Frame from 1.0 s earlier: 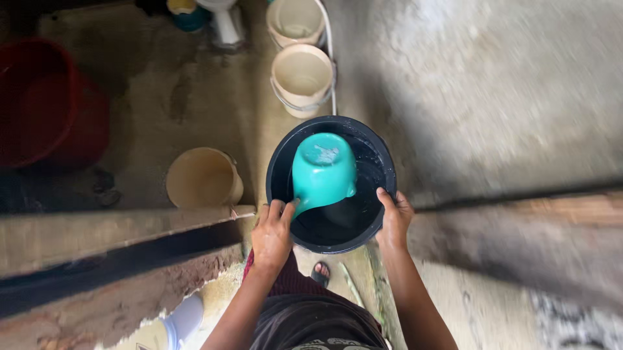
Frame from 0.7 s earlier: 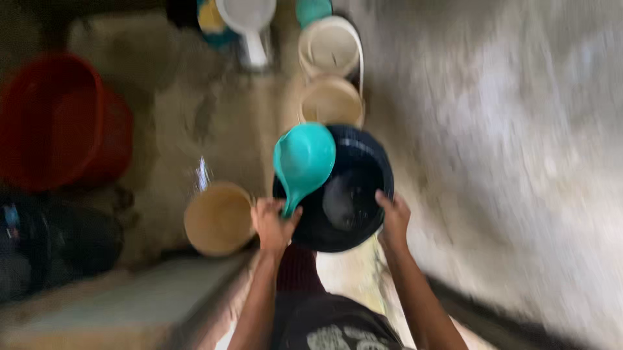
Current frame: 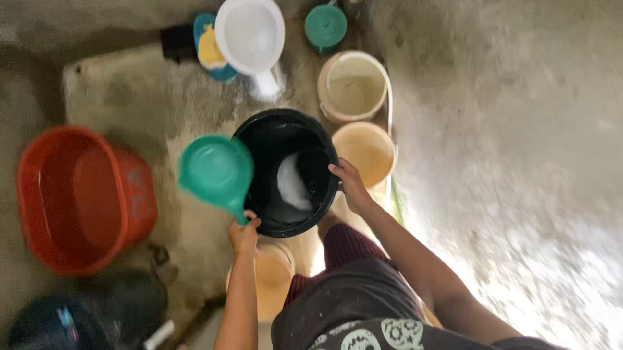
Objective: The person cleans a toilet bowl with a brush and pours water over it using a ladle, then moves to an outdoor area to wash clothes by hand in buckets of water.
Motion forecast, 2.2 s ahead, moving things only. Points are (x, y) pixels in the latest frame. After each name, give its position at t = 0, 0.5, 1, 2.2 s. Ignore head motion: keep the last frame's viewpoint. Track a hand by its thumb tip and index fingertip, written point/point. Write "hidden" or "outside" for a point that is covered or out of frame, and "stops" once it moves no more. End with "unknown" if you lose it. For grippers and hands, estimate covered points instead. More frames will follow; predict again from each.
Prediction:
black plastic bucket: (286, 173) (243, 113) (238, 119) (284, 64)
teal plastic ladle: (217, 173) (196, 133) (244, 125) (293, 68)
left hand: (262, 222)/(256, 218) (241, 150)/(238, 148) (254, 150)/(241, 152) (318, 82)/(322, 80)
right hand: (332, 167)/(329, 169) (358, 114)/(356, 116) (358, 111)/(359, 105) (298, 134)/(300, 129)

